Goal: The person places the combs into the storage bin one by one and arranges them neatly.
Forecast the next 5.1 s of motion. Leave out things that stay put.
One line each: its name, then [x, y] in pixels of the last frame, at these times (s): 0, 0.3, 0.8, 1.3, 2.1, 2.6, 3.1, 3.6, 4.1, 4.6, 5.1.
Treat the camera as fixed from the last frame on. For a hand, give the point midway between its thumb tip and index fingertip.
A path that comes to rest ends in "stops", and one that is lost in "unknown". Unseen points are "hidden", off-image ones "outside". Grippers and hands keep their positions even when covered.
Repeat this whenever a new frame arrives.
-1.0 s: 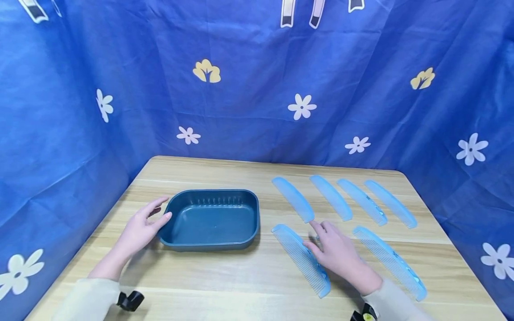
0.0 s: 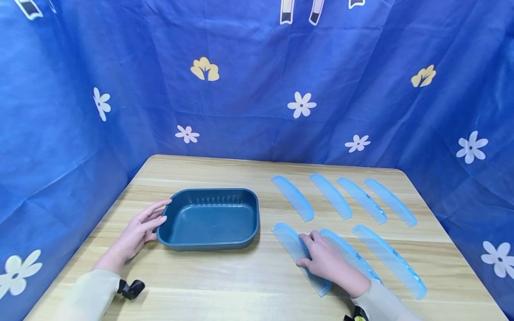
light blue plastic comb: [302, 257] [302, 256] [301, 256] [301, 249] [294, 235] [288, 224] [276, 214] [262, 207] [246, 192] [231, 192] [225, 202]
right hand: [284, 250] [284, 248] [286, 245] [286, 238] [282, 224] [277, 213] [266, 204] [251, 197] [236, 182] [219, 185] [210, 193]

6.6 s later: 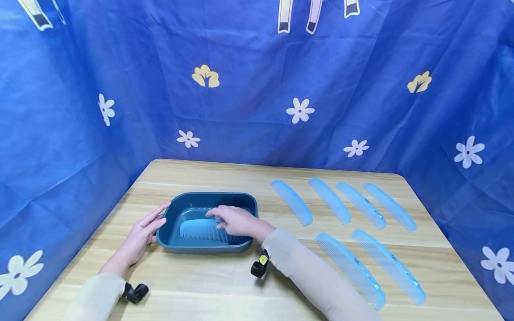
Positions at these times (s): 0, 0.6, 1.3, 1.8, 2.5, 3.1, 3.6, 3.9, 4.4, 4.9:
right hand: [197, 223] [204, 210] [221, 197] [239, 189] [267, 178] [282, 182] [280, 191] [280, 194] stops

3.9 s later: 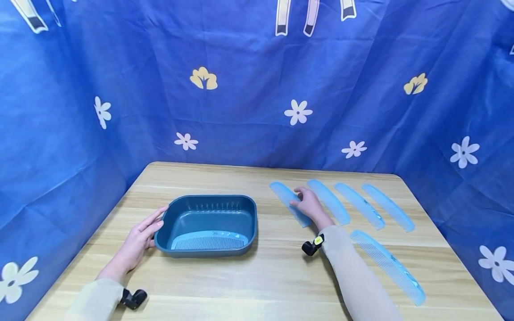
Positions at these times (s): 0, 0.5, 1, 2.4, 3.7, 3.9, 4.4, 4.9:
light blue plastic comb: [292, 202] [291, 203] [291, 202] [281, 198] [253, 190] [244, 192] [227, 193] [215, 210]
right hand: [279, 196] [276, 197] [276, 198] [269, 189] [244, 185] [237, 186] [217, 188] [202, 204]

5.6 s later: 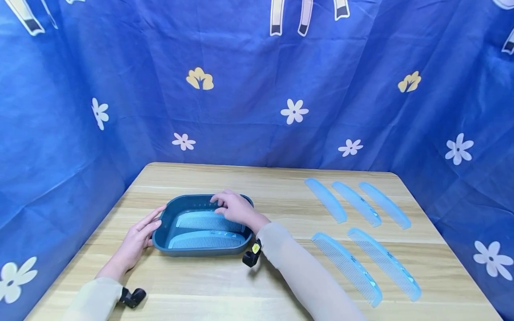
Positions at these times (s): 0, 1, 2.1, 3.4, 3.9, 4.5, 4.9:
right hand: [198, 207] [206, 200] [233, 198] [274, 206] [291, 209] [311, 216] [321, 224]

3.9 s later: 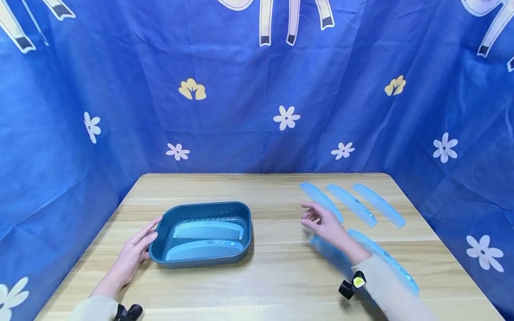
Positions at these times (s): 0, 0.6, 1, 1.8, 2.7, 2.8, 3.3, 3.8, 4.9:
right hand: [288, 214] [308, 219] [318, 227] [329, 250] [326, 255] [326, 255] [325, 254] [323, 254] [319, 247]

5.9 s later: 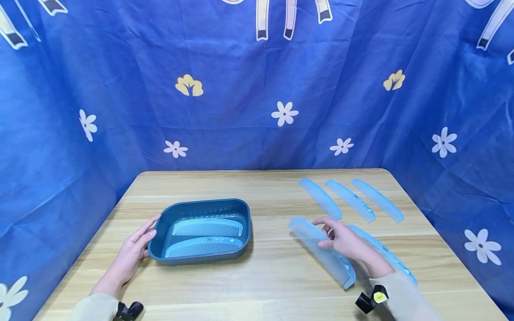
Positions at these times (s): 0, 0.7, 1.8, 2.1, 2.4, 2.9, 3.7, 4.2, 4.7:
light blue plastic comb: [324, 251] [304, 242] [268, 224] [261, 222] [254, 218] [239, 209] [219, 207] [210, 219] [206, 232]
right hand: [301, 235] [283, 226] [251, 211] [244, 208] [237, 205] [222, 195] [201, 196] [192, 210] [186, 226]

